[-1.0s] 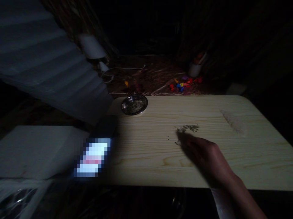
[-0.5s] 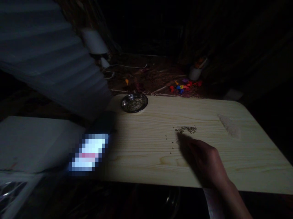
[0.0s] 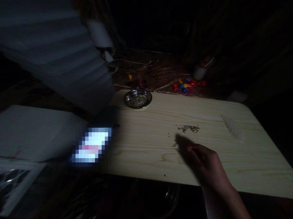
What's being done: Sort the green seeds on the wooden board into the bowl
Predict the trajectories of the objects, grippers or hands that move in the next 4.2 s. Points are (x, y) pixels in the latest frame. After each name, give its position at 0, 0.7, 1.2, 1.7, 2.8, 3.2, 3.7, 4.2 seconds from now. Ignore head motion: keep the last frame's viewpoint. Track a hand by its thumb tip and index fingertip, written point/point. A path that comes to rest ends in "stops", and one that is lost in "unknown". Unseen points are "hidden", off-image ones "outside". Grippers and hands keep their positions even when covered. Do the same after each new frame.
thin wooden toothpick: (177, 146) (178, 148) (179, 137) (173, 143) (170, 143) (173, 141) (172, 135) (169, 130)
right hand: (189, 152)/(185, 152) (189, 155)/(186, 153) (190, 140)/(187, 137) (186, 148)/(183, 147) (181, 149)/(177, 149) (184, 147)/(181, 145) (183, 138)/(180, 136) (181, 134)/(178, 132)

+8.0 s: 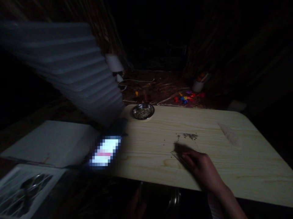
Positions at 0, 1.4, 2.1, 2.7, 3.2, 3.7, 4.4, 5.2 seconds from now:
thin wooden toothpick: (175, 156) (169, 162) (165, 162) (162, 162) (177, 157) (176, 163) (174, 156) (173, 171)
green seed: (171, 156) (165, 179) hidden hidden hidden hidden hidden hidden
left hand: (148, 195)/(148, 187) (138, 200)/(138, 189) (147, 196)/(148, 189) (147, 195)/(148, 186) (140, 201)/(138, 190) (139, 210)/(142, 203) (144, 194)/(145, 186) (143, 192)/(143, 186)
right hand: (185, 157)/(181, 156) (178, 165)/(175, 165) (188, 152)/(184, 149) (171, 166)/(167, 166) (187, 161)/(185, 160) (187, 166)/(184, 166) (184, 158)/(181, 156) (182, 174)/(177, 172)

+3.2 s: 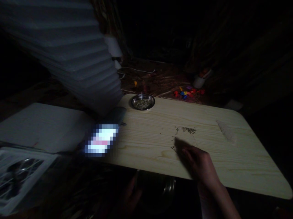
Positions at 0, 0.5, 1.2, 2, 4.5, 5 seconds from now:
thin wooden toothpick: (175, 149) (174, 155) (173, 147) (171, 161) (220, 125) hidden
left hand: (135, 187)/(134, 178) (134, 195)/(137, 189) (141, 181)/(141, 174) (139, 179)/(140, 174) unknown
right hand: (185, 153)/(182, 152) (185, 157)/(181, 157) (182, 150)/(179, 148) (180, 165)/(175, 163) (223, 130)/(221, 129) (229, 127)/(228, 127)

